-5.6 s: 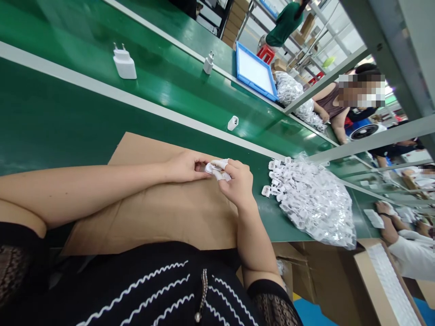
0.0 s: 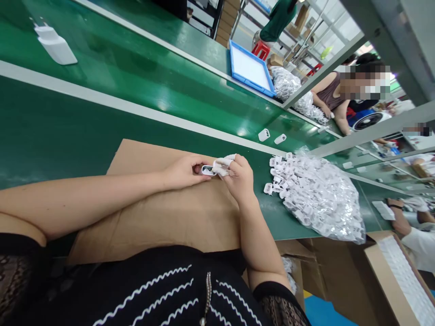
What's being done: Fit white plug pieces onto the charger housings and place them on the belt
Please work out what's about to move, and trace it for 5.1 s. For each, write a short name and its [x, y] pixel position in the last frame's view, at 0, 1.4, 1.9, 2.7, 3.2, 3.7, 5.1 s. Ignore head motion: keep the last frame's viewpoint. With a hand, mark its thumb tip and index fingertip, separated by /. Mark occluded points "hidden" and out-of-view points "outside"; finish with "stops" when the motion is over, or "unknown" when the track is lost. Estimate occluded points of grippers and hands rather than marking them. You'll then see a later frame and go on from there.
white charger housing: hidden [208, 172] [217, 166] [222, 168] [226, 169] [204, 170] [158, 84]
handful of white plug pieces: [222, 168] hidden [226, 174] hidden hidden hidden [213, 168]
right hand: [217, 166]/[216, 162] [213, 175]/[204, 173] [205, 183]/[217, 146] unknown

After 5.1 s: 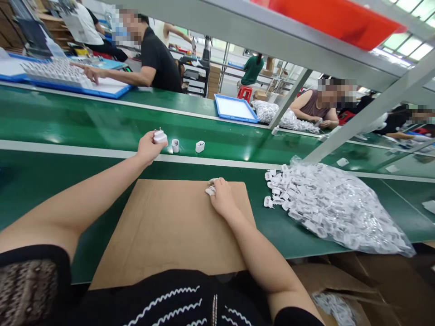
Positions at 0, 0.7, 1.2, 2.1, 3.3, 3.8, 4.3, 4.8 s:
white charger housing: [160, 138] [152, 133] [193, 185] [111, 130] [86, 134] hidden hidden hidden
white charger housing: [175, 146] [175, 146] [175, 146] [175, 146] [124, 130] hidden hidden hidden
white charger housing: [200, 146] [200, 146] [200, 146] [200, 146] [200, 146] [151, 119] [202, 163] [195, 222]
handful of white plug pieces: [211, 190] [218, 182] [212, 196] [215, 186] hidden hidden hidden hidden
handful of white plug pieces: hidden hidden hidden hidden [269, 176] [251, 178] [254, 168] [267, 163]
left hand: [167, 143]/[162, 135] [151, 138]/[155, 129] [197, 189]/[204, 185] [126, 137]/[117, 133] [154, 147]/[136, 128] [165, 135]/[148, 122] [202, 165]/[202, 160] [195, 213]/[200, 207]
right hand: [212, 190]/[207, 187] [218, 183]/[214, 182] [194, 197]/[198, 176] [198, 190]/[209, 170] [270, 185]/[272, 172] [250, 178]/[256, 169] [250, 167]/[254, 164] [270, 151]/[267, 152]

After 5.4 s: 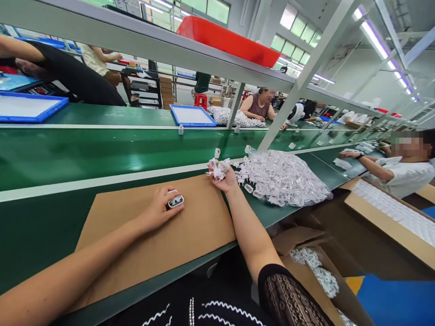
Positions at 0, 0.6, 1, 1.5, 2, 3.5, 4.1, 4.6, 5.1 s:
white charger housing: hidden hidden hidden hidden hidden [148, 200] [166, 214] [162, 209] [154, 212]
white charger housing: [175, 202] [152, 220] [155, 212] [156, 211] [152, 213] [164, 198] stops
handful of white plug pieces: [219, 169] [181, 194] [217, 177] [205, 185] hidden [191, 191] [189, 194] [186, 199] [178, 208]
brown cardboard sheet: [156, 235] [156, 235] [156, 235] [153, 242] [130, 250] [131, 256] stops
left hand: [182, 204]/[183, 198] [156, 225]/[159, 218] [161, 216]/[161, 209] [158, 214]/[156, 206] [158, 214]/[157, 206] [158, 209]/[154, 197] [172, 220]/[174, 215] [174, 217]/[174, 209] [173, 215]/[174, 213]
right hand: [218, 163]/[213, 161] [177, 201]/[173, 189] [211, 176]/[211, 171] [202, 192]/[194, 183] [192, 206]/[193, 203] [187, 192]/[187, 188] [182, 196]/[184, 193] [176, 204]/[176, 195] [176, 210]/[168, 209]

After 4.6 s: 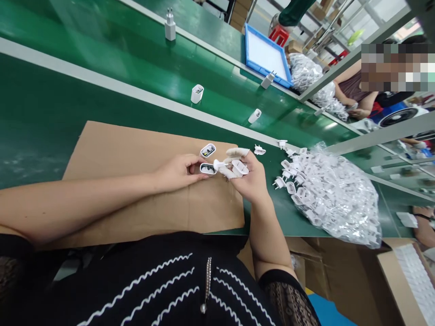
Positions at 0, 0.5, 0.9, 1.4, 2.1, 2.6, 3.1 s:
white charger housing: [207, 168] [200, 170] [202, 171] [166, 119] [98, 43] [85, 38] [85, 38]
white charger housing: [197, 93] [197, 93] [197, 93] [197, 93] [136, 66] [205, 164] [207, 173]
handful of white plug pieces: [232, 168] [217, 170] [214, 169] [238, 167] [229, 165] [232, 162] [224, 170]
left hand: [209, 177]/[210, 167] [211, 177]/[209, 172] [209, 175]/[209, 169] [171, 126]/[169, 114] [144, 76]/[135, 68] [201, 167]/[202, 157] [206, 182]/[210, 170]
right hand: [220, 167]/[222, 156] [214, 171]/[206, 165] [214, 173]/[206, 167] [236, 154]/[231, 150] [223, 169]/[224, 155] [227, 165]/[226, 148] [225, 171]/[214, 166]

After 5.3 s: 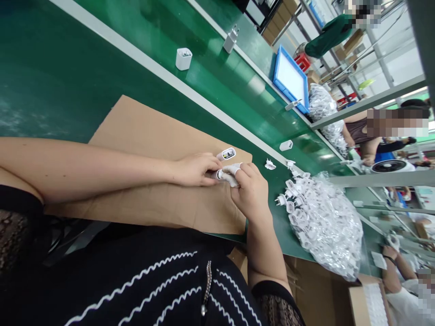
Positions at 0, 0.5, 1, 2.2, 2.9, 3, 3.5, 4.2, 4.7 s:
white charger housing: [221, 175] [218, 175] [219, 175] outside outside stops
white charger housing: [184, 59] [184, 59] [184, 59] [184, 59] outside outside [180, 51] [217, 180] [231, 179]
white charger housing: [286, 145] [286, 145] [286, 145] [286, 145] [286, 145] [286, 145] [277, 114] [231, 165] hidden
handful of white plug pieces: [231, 176] [230, 176] [230, 175] [240, 178] [263, 174] [261, 172] [261, 168] [249, 172] [252, 174]
right hand: [232, 175]/[224, 173] [231, 176]/[223, 175] [231, 176]/[224, 174] [243, 183]/[242, 177] [259, 174]/[256, 161] [255, 172]/[253, 159] [256, 169]/[261, 157] [247, 175]/[244, 159] [251, 176]/[248, 162]

